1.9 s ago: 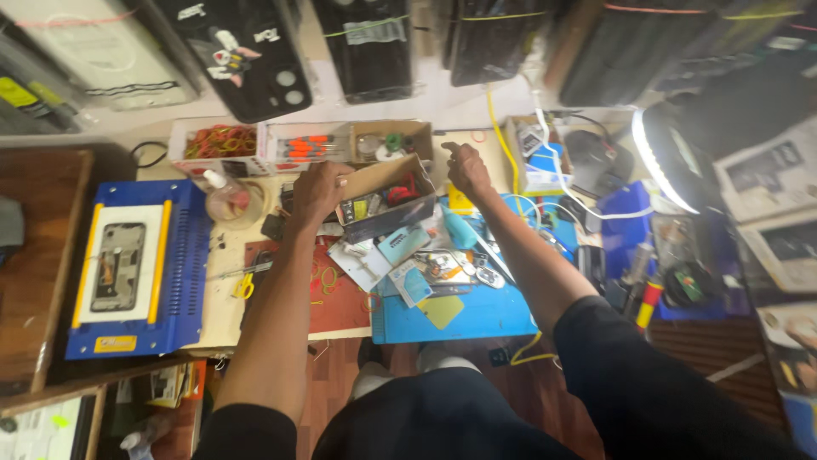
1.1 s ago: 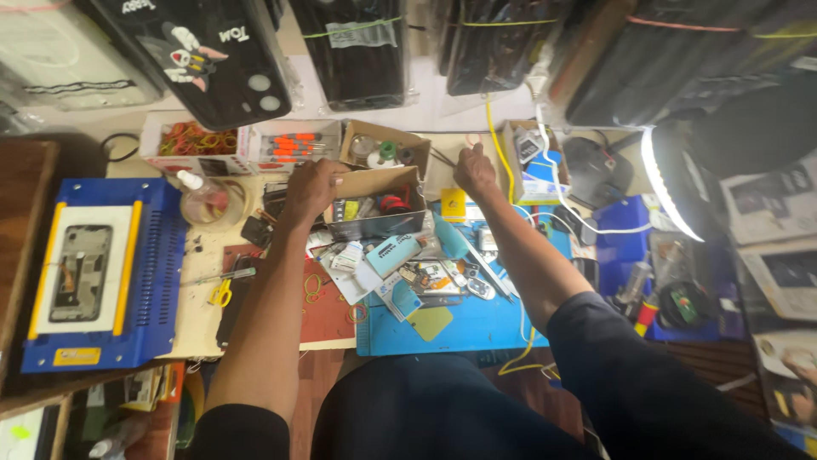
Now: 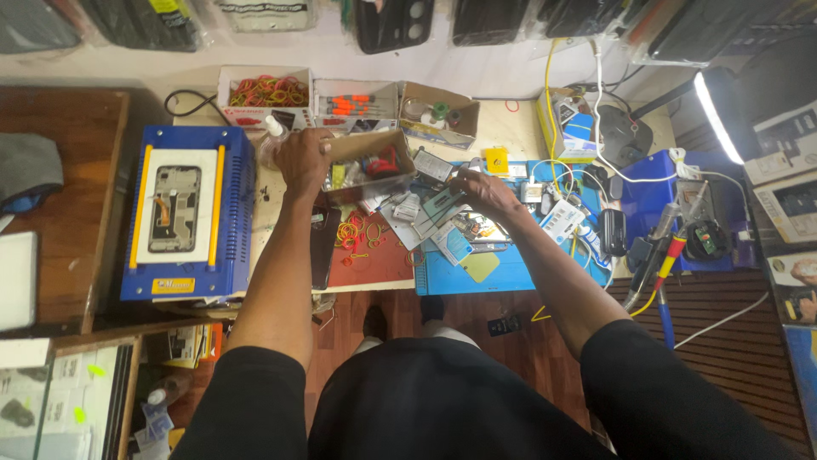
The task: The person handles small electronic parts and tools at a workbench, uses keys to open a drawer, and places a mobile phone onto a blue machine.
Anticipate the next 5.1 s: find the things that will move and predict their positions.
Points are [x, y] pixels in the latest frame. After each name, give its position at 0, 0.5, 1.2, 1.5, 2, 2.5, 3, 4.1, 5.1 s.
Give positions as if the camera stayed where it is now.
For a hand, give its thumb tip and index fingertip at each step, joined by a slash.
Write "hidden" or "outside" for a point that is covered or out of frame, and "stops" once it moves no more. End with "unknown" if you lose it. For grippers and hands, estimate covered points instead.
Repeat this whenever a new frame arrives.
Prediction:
cardboard box with red tool and small parts: [365, 166] [387, 171] [404, 166] [411, 162] [484, 117] [527, 147] [533, 142] [512, 100] [510, 92]
small cardboard box with wire spools: [438, 115] [437, 115] [479, 111] [436, 85] stops
left hand: [326, 150]/[329, 135] [354, 147]/[355, 137] [377, 138]/[379, 127] [382, 131]/[384, 119] [456, 82]/[459, 75] [528, 80]/[530, 78] [539, 72]/[545, 68] [442, 97]/[446, 94] [435, 98]/[439, 90]
right hand: [455, 198]/[452, 190] [469, 135]/[470, 131] [513, 130]/[515, 126] [475, 120]/[471, 113] [557, 99]/[527, 126] [578, 140]/[570, 142] [584, 131]/[573, 131] [538, 107]/[567, 124] [526, 95]/[517, 103]

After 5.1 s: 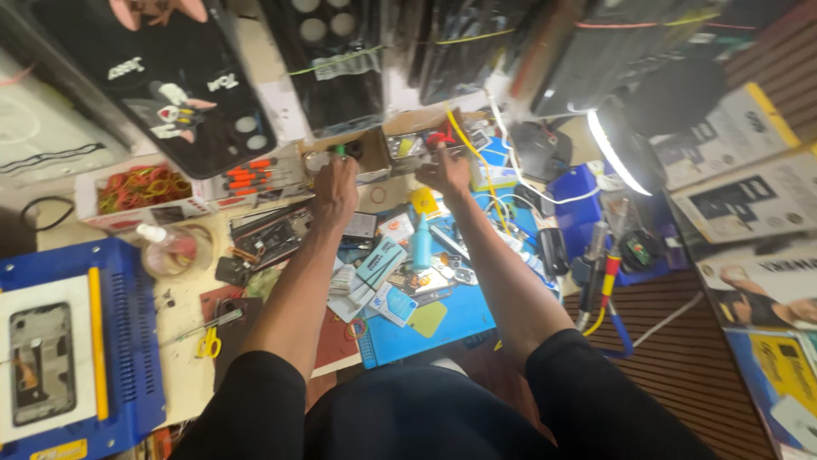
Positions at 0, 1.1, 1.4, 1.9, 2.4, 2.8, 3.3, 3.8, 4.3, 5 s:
small box with blue packets and batteries: [490, 153] [490, 153] [490, 153] [502, 152] [496, 149] [488, 157] [504, 163] [510, 176] [513, 170] [555, 174]
white cable: [522, 183] [522, 183] [522, 183] [522, 183] [522, 183] [522, 183] [522, 183] [522, 183] [521, 201] [529, 210]
left hand: [348, 173]/[350, 164] [510, 228]/[508, 218] [489, 179]/[487, 180] [510, 169]/[494, 156] [508, 168]/[512, 143] [482, 183]/[481, 172] [422, 237]/[426, 224] [462, 212]/[465, 203] [507, 196]/[514, 188] [531, 203]/[517, 199]
right hand: [438, 149]/[432, 156] [524, 237]/[526, 223] [564, 188]/[566, 175] [546, 164]/[548, 168] [523, 169]/[526, 165] [510, 180]/[521, 173] [506, 193]/[507, 183] [556, 193]/[558, 183] [528, 184]/[523, 187] [575, 185]/[572, 188]

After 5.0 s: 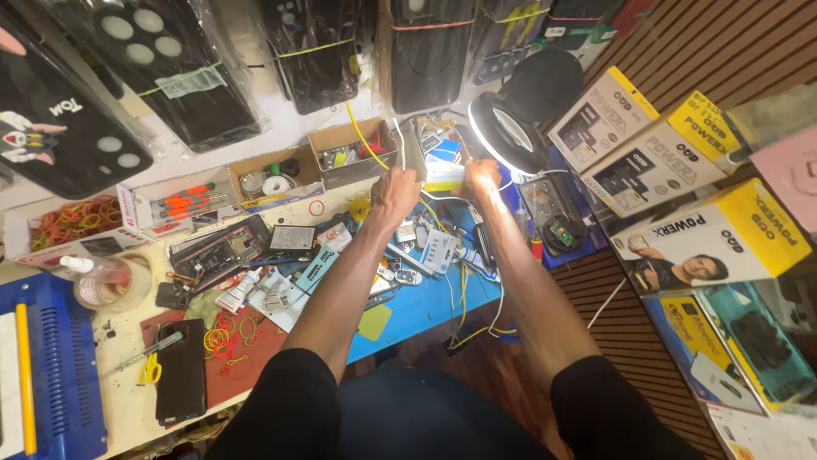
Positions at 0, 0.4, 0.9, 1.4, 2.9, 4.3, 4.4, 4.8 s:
small box with blue packets and batteries: [443, 153] [458, 163] [452, 201] [358, 267] [255, 229] [178, 302] [161, 299] [71, 285]
black power cord: outside outside outside outside outside outside outside [6, 254]
white cable: [421, 192] [408, 169] stops
left hand: [423, 185]/[412, 183] [415, 192]/[417, 178] [405, 211]/[403, 181] [315, 236]/[313, 221] unknown
right hand: [469, 161]/[471, 164] [488, 172]/[488, 175] [485, 229]/[484, 220] [409, 276]/[404, 264] [290, 193]/[289, 191] [212, 262]/[213, 260] [202, 258]/[203, 257] [115, 224]/[117, 222]

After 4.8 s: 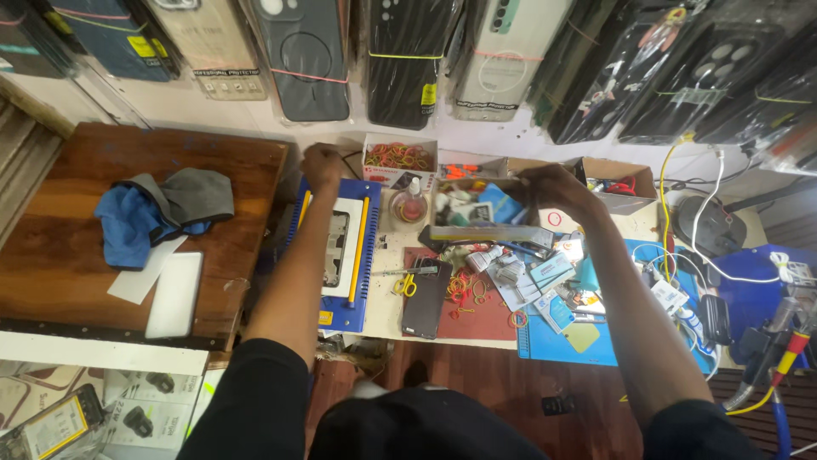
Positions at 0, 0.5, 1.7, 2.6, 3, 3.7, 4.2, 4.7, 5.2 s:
small box with blue packets and batteries: [483, 210] [437, 175] [327, 214] stops
black power cord: [347, 156] [346, 163] [367, 169] [327, 158] [379, 185] [364, 178] [349, 154] [363, 149] [342, 143]
left hand: [332, 149]/[333, 151] [325, 160]/[328, 157] [340, 137]/[341, 133] [374, 139]/[376, 133] [324, 153]/[327, 146] [333, 150]/[337, 135] [326, 132]/[323, 126] [326, 152]/[319, 142] [321, 153]/[326, 149]
right hand: [531, 182]/[522, 181] [485, 159]/[479, 159] [387, 177]/[384, 172] [455, 167]/[455, 162] [389, 160]/[387, 157] [384, 161]/[382, 155] [347, 165]/[340, 159] [325, 168]/[311, 170] [352, 149]/[339, 149]

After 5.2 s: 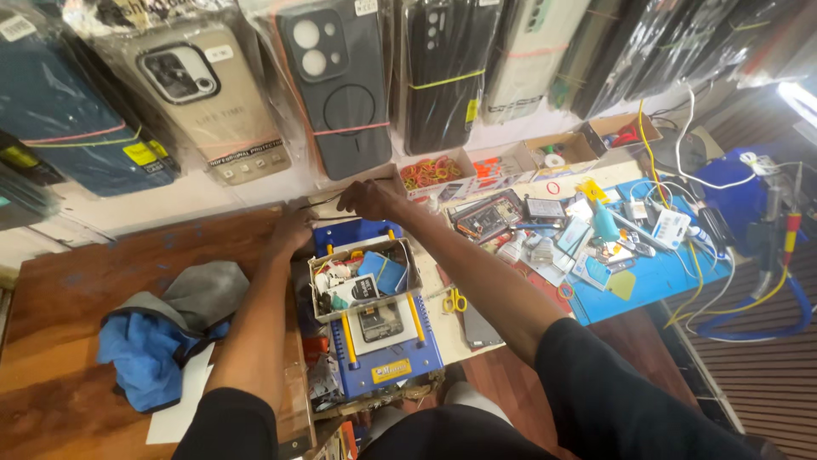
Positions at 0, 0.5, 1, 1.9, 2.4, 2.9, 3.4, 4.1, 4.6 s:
small box with blue packets and batteries: [364, 276] [364, 276] [364, 276] [338, 200] [353, 208] [342, 208] [365, 212] stops
black power cord: [325, 201] [341, 193] [326, 188] hidden hidden hidden hidden hidden hidden
left hand: [315, 219]/[318, 213] [317, 218]/[316, 206] [315, 214]/[303, 196] [325, 233]/[306, 198] [315, 213]/[313, 208] [305, 207]/[305, 205] [332, 213]/[319, 216] [311, 195]/[315, 206] [321, 190]/[314, 194]
right hand: [353, 204]/[339, 209] [362, 222]/[355, 217] [386, 317]/[343, 248] [365, 217]/[352, 169] [350, 197]/[351, 153] [355, 228]/[343, 193] [375, 204]/[370, 178] [392, 192]/[381, 168] [395, 182]/[387, 165]

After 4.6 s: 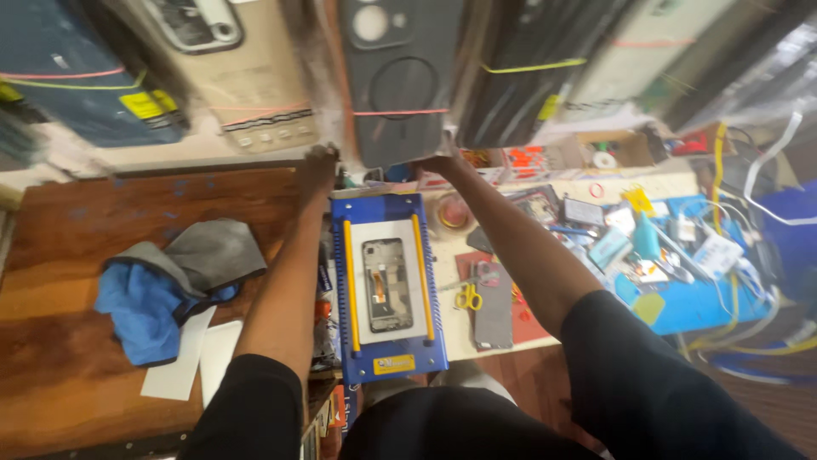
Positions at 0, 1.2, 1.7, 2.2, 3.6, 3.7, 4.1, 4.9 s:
small cardboard box with wire spools: [615, 152] [607, 162] [593, 147] stops
small box with blue packets and batteries: [380, 176] [371, 161] stops
white box of rubber bands: [475, 164] [455, 175] [450, 145] stops
slim tool with reddish-brown handle: hidden hidden hidden hidden [797, 184] [803, 184] [782, 181] [739, 221]
left hand: [332, 148]/[324, 151] [508, 165]/[497, 165] [560, 189]/[545, 181] [628, 173]/[623, 175] [751, 178]/[747, 177] [754, 186]/[751, 184] [737, 178]/[735, 179] [720, 229]/[720, 217]
right hand: [412, 153]/[407, 132] [594, 168]/[590, 159] [608, 170]/[599, 164] [689, 172]/[711, 145] [792, 198]/[800, 186] [800, 189]/[810, 183] [784, 194]/[784, 198] [792, 205]/[793, 189]

